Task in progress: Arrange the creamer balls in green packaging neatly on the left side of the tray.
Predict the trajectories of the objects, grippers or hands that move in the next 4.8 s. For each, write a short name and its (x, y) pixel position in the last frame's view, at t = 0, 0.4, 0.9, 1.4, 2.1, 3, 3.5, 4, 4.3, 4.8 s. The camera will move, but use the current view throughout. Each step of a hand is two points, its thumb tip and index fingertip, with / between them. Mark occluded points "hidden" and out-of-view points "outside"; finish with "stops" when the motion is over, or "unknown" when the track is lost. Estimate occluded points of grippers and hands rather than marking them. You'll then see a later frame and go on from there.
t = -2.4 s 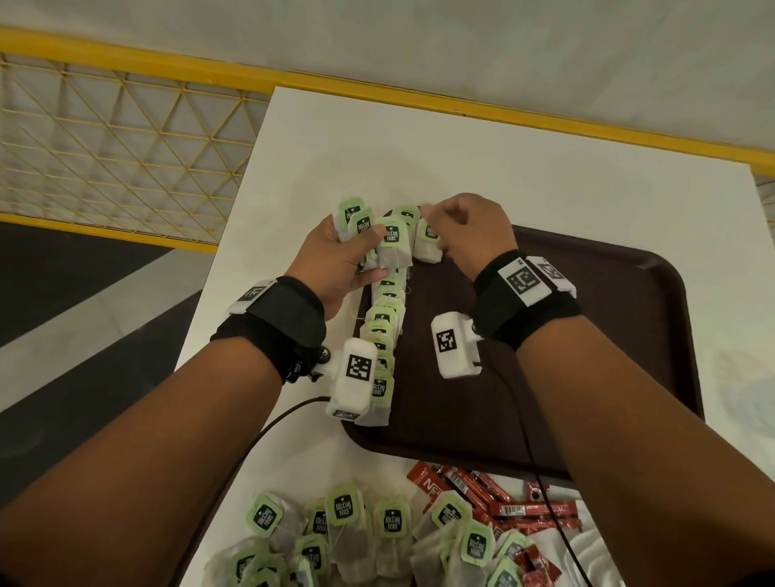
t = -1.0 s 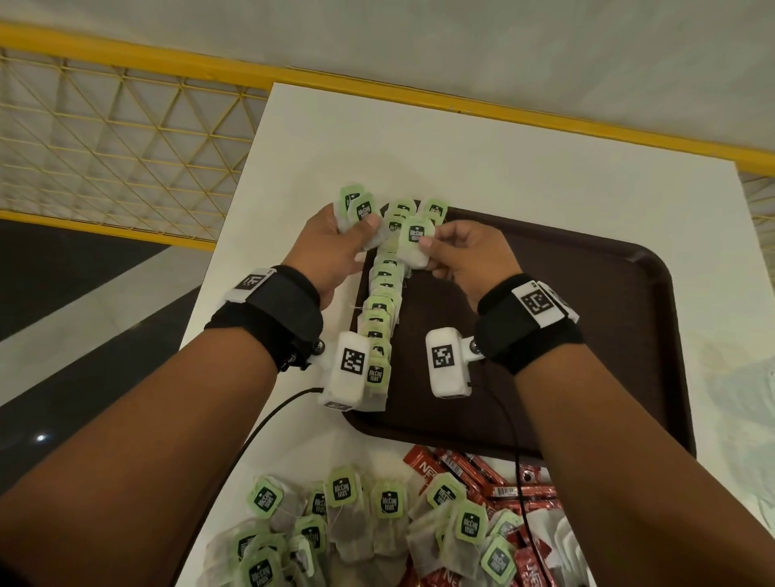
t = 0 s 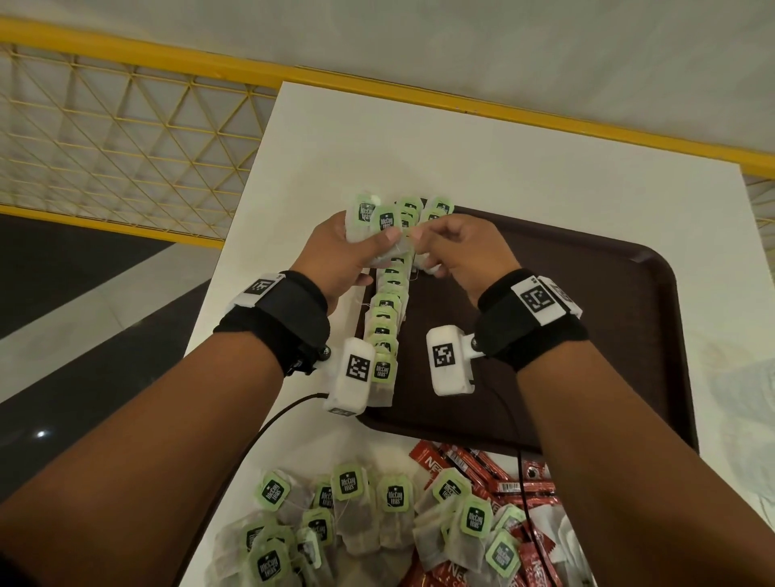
green-tagged tea bag: (387, 230) (397, 243) (430, 259) (427, 262) hidden hidden hidden hidden hidden hidden
bunch of green-tagged tea bags: (364, 218) (373, 228) (361, 236) (381, 243) (365, 254) (374, 253) (366, 255) (345, 255) (355, 256) (363, 271)
green-tagged tea bag: hidden hidden hidden (388, 233) (426, 274) hidden hidden hidden hidden hidden
green-tagged tea bag: hidden hidden hidden hidden hidden (397, 264) (415, 272) (423, 280) (421, 293) hidden
green-tagged tea bag: hidden hidden hidden hidden hidden hidden (392, 267) (375, 271) (385, 273) (418, 295)
left hand: (396, 225)/(387, 222) (400, 234)/(395, 232) (368, 230)/(375, 232) (390, 242)/(390, 238) (369, 251)/(371, 250) (392, 266)/(393, 253) (389, 269)/(392, 256) (366, 266)/(367, 255) (378, 271)/(376, 260) (361, 263)/(372, 273)
right hand: (412, 230)/(415, 237) (421, 241)/(419, 246) (440, 255)/(443, 259) (437, 232)/(443, 251) (434, 268)/(440, 271) (402, 263)/(413, 267) (421, 273)/(423, 273) (425, 277)/(436, 284) (415, 257)/(425, 272) (428, 288)/(431, 293)

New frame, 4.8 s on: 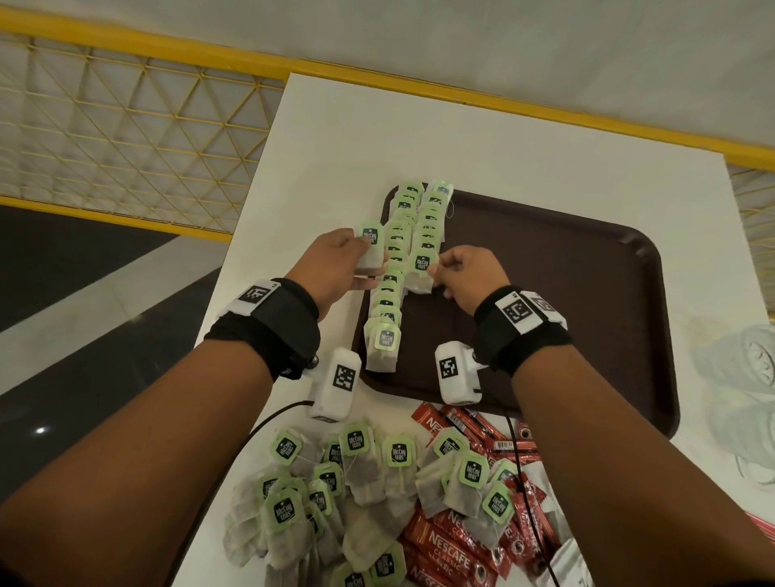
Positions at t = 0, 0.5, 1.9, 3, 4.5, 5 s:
bunch of green-tagged tea bags: (369, 244) (391, 256) (434, 293) (434, 293) hidden hidden
green-tagged tea bag: hidden (466, 482) (466, 482) (473, 389) (415, 291) (424, 311)
green-tagged tea bag: hidden (441, 455) (441, 455) (430, 394) (383, 276) (365, 275)
left hand: (367, 239)/(378, 247) (385, 252)/(382, 256) (446, 440)/(444, 417) (429, 396)/(423, 398) (404, 294)/(387, 275) (371, 292)/(370, 279)
right hand: (429, 265)/(432, 269) (429, 247)/(433, 261) (477, 461)/(482, 445) (481, 380)/(485, 375) (408, 286)/(418, 288) (422, 305)/(428, 294)

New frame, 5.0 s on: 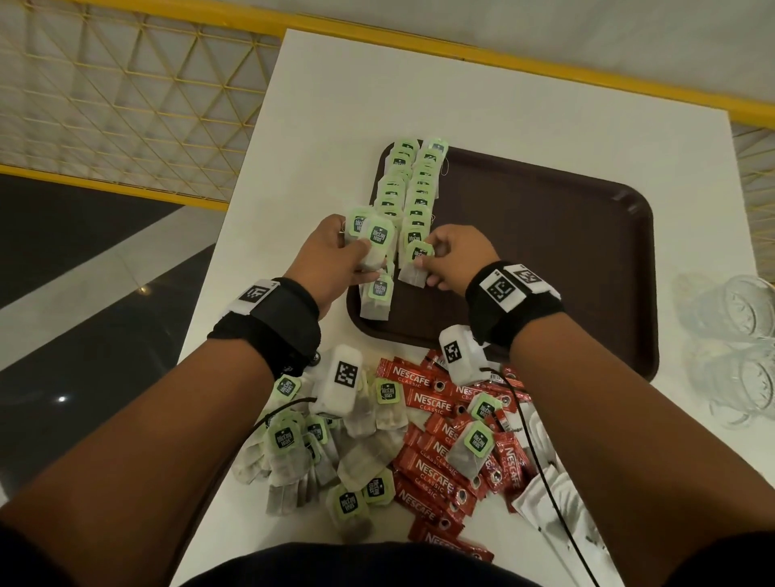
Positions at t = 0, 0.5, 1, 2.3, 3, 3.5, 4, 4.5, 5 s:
green-tagged tea bag: (377, 241) (386, 247) (417, 273) hidden hidden hidden hidden hidden hidden
green-tagged tea bag: (358, 226) (361, 233) (367, 243) (406, 280) (411, 289) (411, 289) (411, 289) hidden hidden
green-tagged tea bag: (486, 409) (486, 409) (486, 409) (486, 409) (482, 407) (482, 403) (473, 344) (408, 298) hidden
green-tagged tea bag: (471, 449) (471, 449) (471, 449) (471, 449) (475, 446) (468, 434) (408, 351) (370, 300) (394, 303)
left hand: (365, 243)/(364, 231) (371, 247)/(364, 235) (365, 243)/(360, 256) (386, 269)/(385, 271) (481, 446)/(472, 422) (463, 437)/(463, 421) (397, 346)/(394, 345) (357, 294)/(355, 288) (387, 302)/(379, 284)
right hand: (414, 258)/(421, 248) (411, 226)/(427, 235) (423, 268)/(425, 265) (412, 277)/(424, 281) (494, 411)/(508, 412) (495, 408)/(505, 411) (488, 334)/(493, 328) (416, 291)/(425, 283) (414, 280)/(424, 280)

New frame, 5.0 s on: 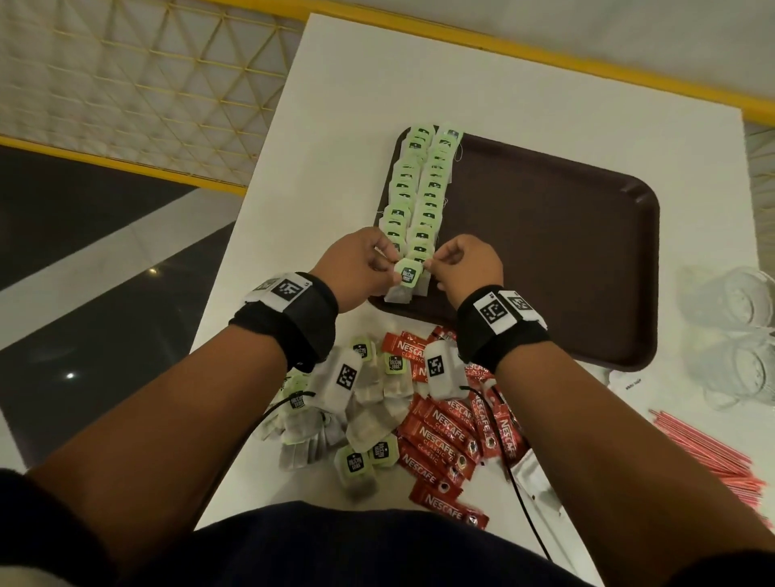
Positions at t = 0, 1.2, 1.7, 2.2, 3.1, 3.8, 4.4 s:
green-tagged tea bag: (396, 373) (397, 374) (404, 381) (402, 381) (402, 291) (415, 286) hidden
small bunch of green-tagged tea bags: (363, 358) (367, 371) (369, 374) (366, 370) (370, 287) (350, 261) (356, 262)
left hand: (399, 277)/(392, 260) (373, 380)/(367, 341) (372, 388)/(371, 343) (372, 367)/(369, 354) (398, 324)/(383, 280) (380, 294)/(364, 257) (378, 279)/(371, 259)
right hand: (425, 259)/(435, 259) (402, 386)/(378, 338) (401, 398)/(397, 363) (407, 390)/(400, 367) (402, 297)/(413, 282) (415, 291)/(424, 278) (390, 285)/(399, 277)

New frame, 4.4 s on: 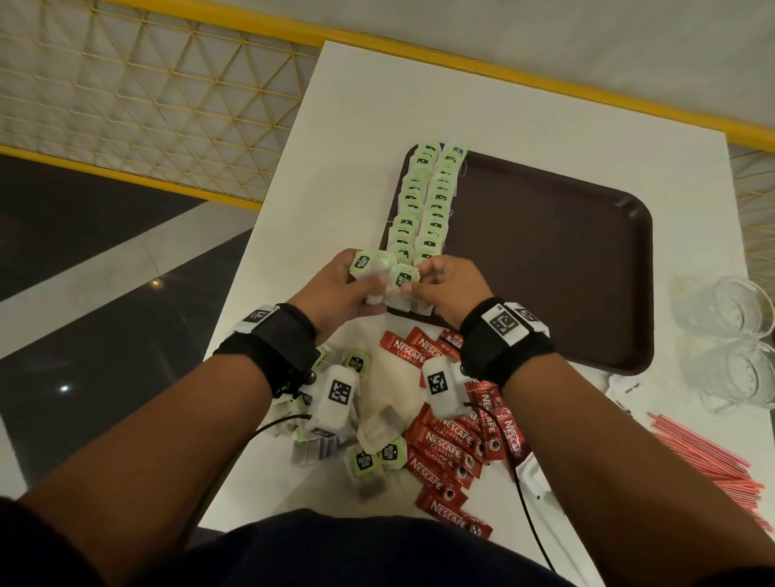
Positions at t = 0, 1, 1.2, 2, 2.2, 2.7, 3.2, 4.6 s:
green-tagged tea bag: (402, 286) (425, 292) stops
small bunch of green-tagged tea bags: (368, 266) (392, 229) (415, 204) (422, 171) (427, 170) (428, 159) (433, 163) (469, 181)
green-tagged tea bag: hidden hidden (423, 204) (474, 167) (474, 164) hidden hidden hidden
green-tagged tea bag: hidden hidden hidden hidden (434, 164) (473, 173) (472, 174) hidden
left hand: (389, 282)/(382, 264) (397, 233)/(391, 220) (424, 206)/(414, 193) (425, 163)/(422, 162) (433, 162)/(425, 161) (431, 148)/(426, 155) (433, 153)/(429, 160) (418, 214)/(423, 221)
right hand: (401, 288)/(409, 281) (417, 225)/(420, 229) (432, 214)/(438, 214) (477, 170)/(479, 177) (478, 154)/(484, 166) (478, 174)/(482, 174) (479, 164)/(486, 176) (433, 261)/(443, 262)

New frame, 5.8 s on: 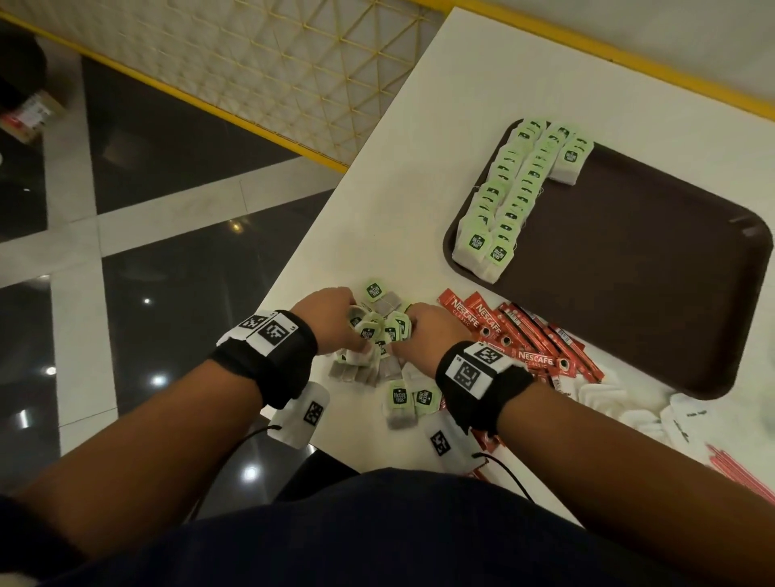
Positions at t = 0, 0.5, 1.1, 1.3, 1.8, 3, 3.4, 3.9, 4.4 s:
large bunch of green-tagged tea bags: (366, 329) (380, 316) (402, 295) (419, 280) (477, 234) (505, 157) (513, 156) (507, 152) (504, 155)
few green-tagged tea bags: (396, 329) (407, 331) (468, 316) (481, 304) (513, 242) (563, 174) hidden hidden hidden
green-tagged tea bag: hidden hidden hidden hidden hidden (519, 163) (539, 165) (559, 176) (559, 180)
left hand: (368, 347)/(353, 314) (389, 339)/(381, 311) (423, 307)/(419, 290) (442, 288)/(445, 278) (510, 250)/(521, 225) (528, 161)/(517, 150) (537, 164)/(533, 148) (531, 161)/(526, 145) (524, 162)/(519, 147)
right hand: (394, 339)/(402, 337) (386, 347)/(399, 340) (466, 317)/(462, 309) (484, 305)/(475, 292) (503, 247)/(512, 231) (573, 168)/(581, 179) (544, 168)/(552, 166) (565, 179)/(567, 181) (566, 174)/(576, 187)

